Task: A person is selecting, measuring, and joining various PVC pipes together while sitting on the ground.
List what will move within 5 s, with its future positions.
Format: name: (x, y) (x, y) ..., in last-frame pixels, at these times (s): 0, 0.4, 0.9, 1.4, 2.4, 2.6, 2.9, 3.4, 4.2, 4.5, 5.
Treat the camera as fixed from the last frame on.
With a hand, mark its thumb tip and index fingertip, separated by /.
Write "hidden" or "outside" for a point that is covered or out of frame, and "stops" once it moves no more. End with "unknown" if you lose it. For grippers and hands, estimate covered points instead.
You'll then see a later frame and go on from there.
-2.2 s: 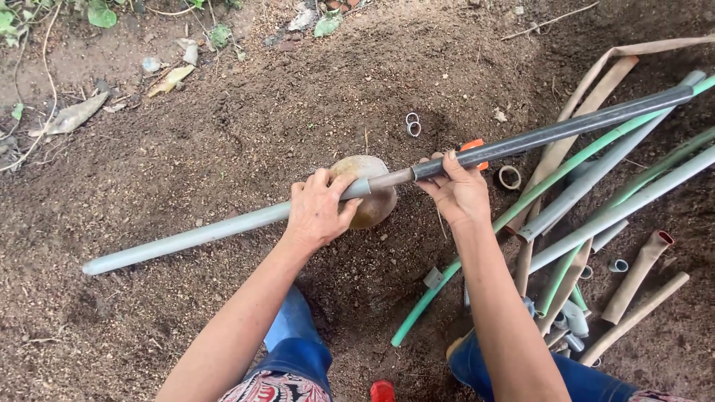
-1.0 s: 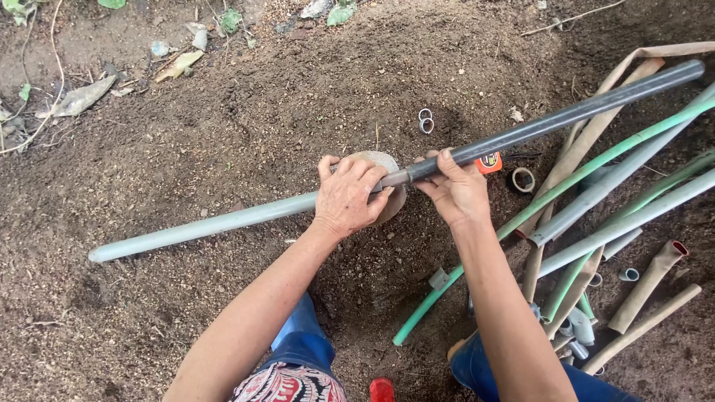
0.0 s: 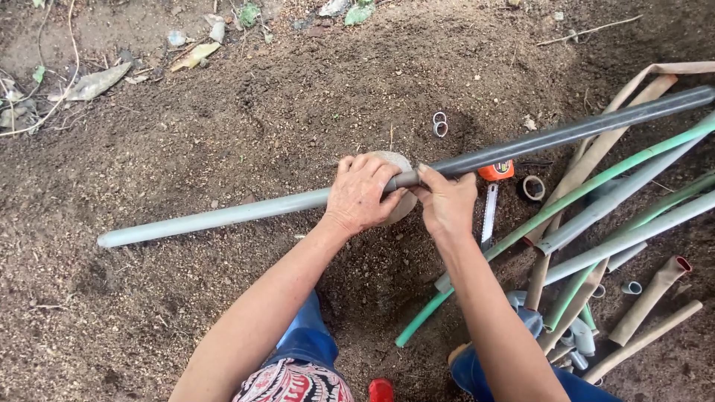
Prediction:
light grey PVC pipe: (242, 213) (245, 213) (241, 214) (239, 215) (242, 210) (244, 221) (231, 229) (227, 230) (222, 231) (227, 231) (221, 225)
black pipe: (566, 133) (560, 145) (531, 152) (546, 136) (523, 145) (515, 141) (527, 150) (512, 155) (516, 162) (520, 156) (510, 158)
left hand: (400, 191)/(398, 169) (401, 191)/(399, 171) (399, 191)/(397, 172) (396, 194)/(392, 171) (404, 196)/(398, 178) (397, 198)/(389, 182) (381, 207)/(377, 188) (374, 207)/(370, 190) (367, 210)/(368, 191) (372, 211)/(372, 190) (373, 204)/(369, 186)
right hand: (420, 167)/(449, 162) (433, 170)/(449, 165) (411, 176)/(424, 166) (410, 179)/(427, 170) (413, 176)/(420, 178) (413, 176)/(421, 177) (398, 185)/(411, 188) (417, 176)/(427, 179) (409, 185)/(425, 186) (430, 190)/(434, 198) (541, 236)/(548, 230)

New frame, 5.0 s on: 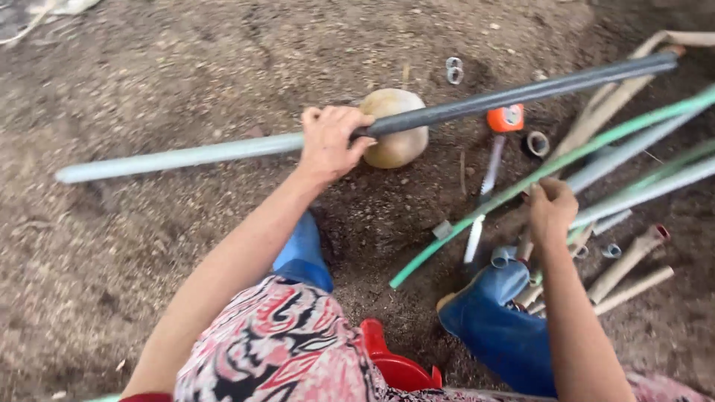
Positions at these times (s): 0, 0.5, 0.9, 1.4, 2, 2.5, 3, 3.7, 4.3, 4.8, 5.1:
light grey PVC pipe: (210, 153) (191, 168) (193, 169) (195, 169) (197, 165) (193, 163) (185, 161) stops
black pipe: (523, 94) (513, 107) (510, 103) (499, 102) (484, 105) (477, 100) (479, 99) (481, 96) (446, 99) (457, 101) (452, 102)
roll of black tape: (536, 144) (532, 157) (372, 195) (370, 239) (370, 239) (370, 239) (370, 239) (370, 239) (377, 237) (341, 191) (303, 187)
left hand: (375, 141)/(372, 120) (356, 151)/(358, 139) (358, 154)/(357, 135) (359, 153)/(354, 137) (323, 155)/(320, 131) (328, 152)/(319, 132) (338, 145)/(327, 131) (335, 150)/(329, 116) (379, 233)/(377, 221) (338, 191)/(338, 175) (308, 174)/(305, 167)
right hand: (534, 187)/(540, 181) (529, 173)/(534, 164) (388, 212)/(393, 191) (383, 146)/(374, 125) (370, 141)/(358, 122) (355, 139)/(342, 120) (355, 140)/(341, 117) (345, 133)/(332, 117) (345, 132)/(329, 119) (348, 139)/(330, 114) (349, 139)/(330, 116)

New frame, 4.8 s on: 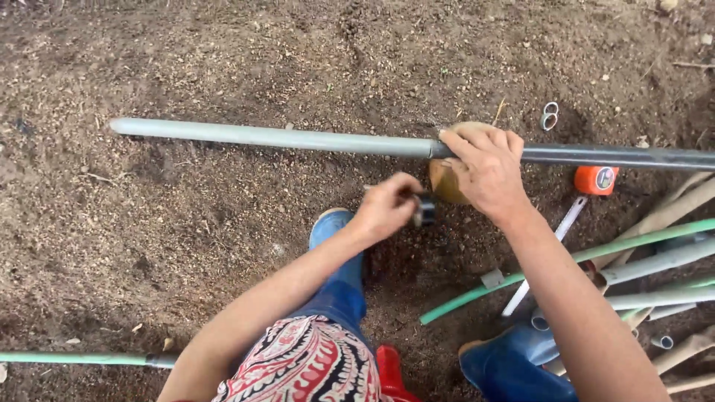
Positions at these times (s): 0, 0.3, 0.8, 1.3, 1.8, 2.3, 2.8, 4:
black pipe: (587, 155) (581, 155) (576, 153) (582, 153) (587, 150) (599, 149) (597, 149) (623, 155)
roll of black tape: (423, 209) (388, 196) (393, 185) (409, 181) (415, 174) (415, 178) (416, 183) (465, 247)
left hand: (418, 207)/(422, 191) (394, 183)/(391, 175) (401, 179)/(404, 167) (416, 175)/(416, 168) (423, 170)/(421, 168) (424, 173)/(420, 171) (424, 177)/(422, 172) (433, 160)/(440, 137)
right hand: (447, 159)/(439, 131) (448, 160)/(438, 133) (446, 163)/(440, 135) (442, 163)/(441, 158) (436, 173)/(431, 159) (434, 172)/(432, 164) (434, 176)/(430, 164) (450, 161)/(446, 153)

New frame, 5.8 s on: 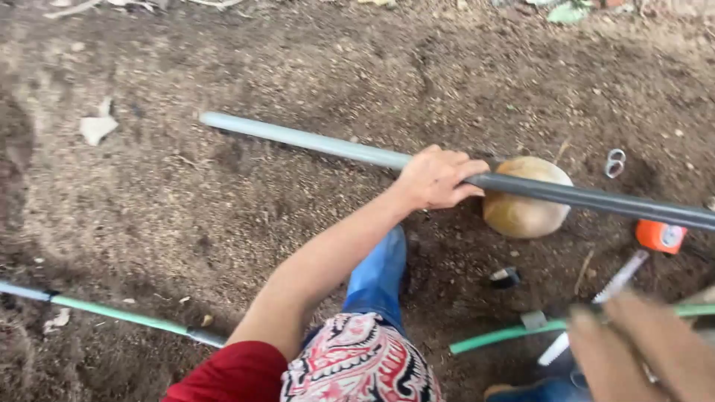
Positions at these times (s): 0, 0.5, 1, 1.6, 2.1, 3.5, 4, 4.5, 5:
black pipe: (609, 202) (583, 199) (649, 222) (669, 212) (658, 211) (618, 192) (598, 194) (630, 205) (649, 208)
roll of black tape: (505, 278) (505, 278) (505, 278) (513, 281) (500, 274) (443, 280) (439, 298) (431, 297) (452, 264)
left hand: (483, 189)/(481, 170) (478, 194)/(485, 164) (491, 199)/(498, 172) (490, 189)/(493, 162) (486, 187)/(495, 159) (483, 180)/(485, 159) (477, 183)/(476, 165) (478, 186)/(485, 162) (482, 185)/(486, 163)

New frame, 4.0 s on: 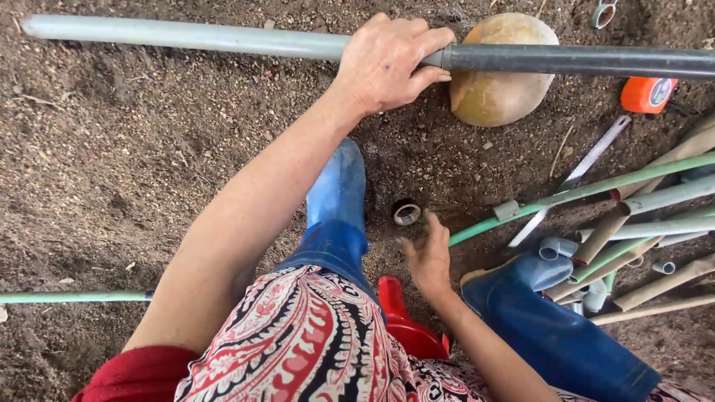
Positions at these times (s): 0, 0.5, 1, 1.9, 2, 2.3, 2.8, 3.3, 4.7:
light grey PVC pipe: (232, 39) (222, 40) (220, 32) stops
black pipe: (603, 61) (638, 71) (664, 70) (676, 73) (678, 73) (667, 79) (660, 69) (658, 65) (667, 63)
roll of black tape: (407, 212) (399, 213) (420, 178) (404, 131) (404, 131) (404, 131) (404, 131) (403, 126) (412, 101)
left hand: (444, 70)/(442, 41) (445, 73)/(450, 35) (450, 71)/(453, 36) (431, 74)/(439, 32) (434, 74)/(439, 34) (436, 69)/(443, 36) (429, 79)/(436, 29) (397, 121)/(387, 110) (405, 123)/(410, 112)
right hand: (407, 241)/(427, 209) (403, 228)/(411, 202) (431, 176)/(432, 163) (451, 76)/(457, 35) (450, 76)/(457, 34) (448, 74)/(458, 35) (446, 64)/(456, 35) (441, 66)/(450, 32) (444, 68)/(448, 29)

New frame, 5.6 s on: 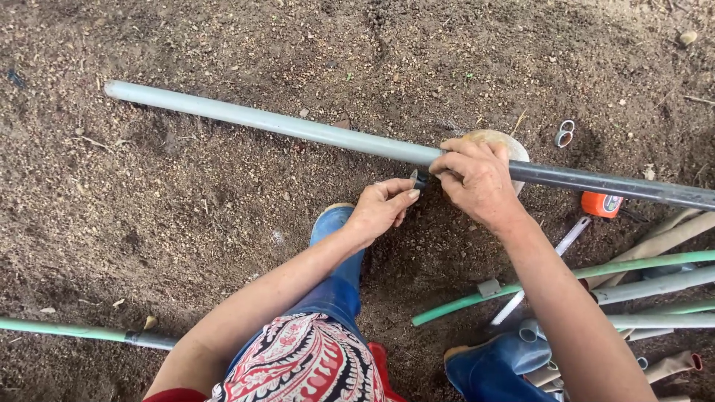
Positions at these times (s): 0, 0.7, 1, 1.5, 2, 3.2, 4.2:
black pipe: (592, 182) (588, 180) (585, 178) (596, 180) (600, 180) (601, 187) (616, 186)
roll of black tape: (420, 180) (419, 182) (424, 194) (430, 220) (428, 192) (416, 191) (421, 189)
left hand: (414, 194)/(416, 187) (418, 201)/(419, 189) (424, 212)/(424, 205) (423, 245)/(422, 235) (427, 199)/(425, 192) (415, 165)/(414, 172) (415, 163)/(414, 168)
right hand: (442, 174)/(432, 171) (432, 177)/(430, 170) (431, 175)/(432, 170) (434, 174)/(435, 169) (436, 177)/(433, 171) (446, 178)/(443, 152) (462, 167)/(451, 156)

